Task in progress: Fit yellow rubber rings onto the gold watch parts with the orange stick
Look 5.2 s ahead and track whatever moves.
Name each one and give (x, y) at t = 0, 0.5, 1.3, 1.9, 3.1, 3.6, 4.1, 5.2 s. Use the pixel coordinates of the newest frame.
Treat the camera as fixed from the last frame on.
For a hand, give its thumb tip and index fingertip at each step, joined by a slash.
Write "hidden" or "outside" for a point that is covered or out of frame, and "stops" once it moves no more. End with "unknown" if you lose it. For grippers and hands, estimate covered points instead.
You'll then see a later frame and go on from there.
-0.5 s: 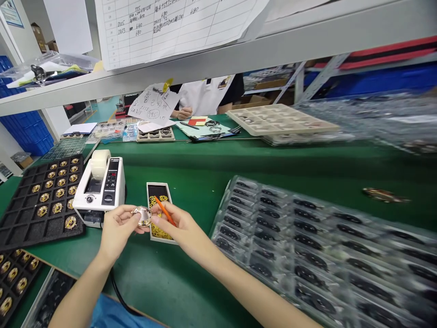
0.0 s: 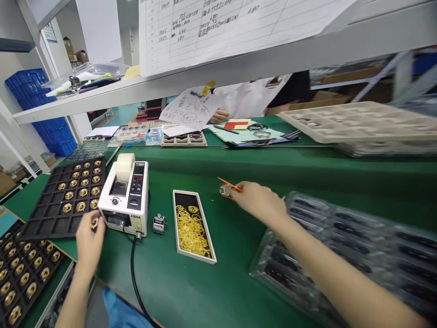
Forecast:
orange stick: (230, 185) (275, 180) (235, 229) (230, 239) (198, 253) (189, 237) (222, 224) (411, 252)
gold watch case: (81, 207) (80, 204) (166, 201) (169, 208) (169, 220) (173, 220) (177, 217) (183, 219)
left hand: (100, 218)/(100, 213) (81, 198)/(77, 200) (165, 202)/(157, 191) (171, 210)/(166, 201) (177, 220)/(174, 217) (176, 231)/(182, 214) (177, 227)/(177, 209) (188, 229)/(179, 211)
right hand: (222, 190)/(228, 195) (245, 166)/(248, 180) (197, 217)/(191, 223) (195, 222)/(182, 220) (192, 233)/(180, 234) (186, 222)/(180, 222) (192, 222)/(198, 229) (402, 240)/(434, 260)

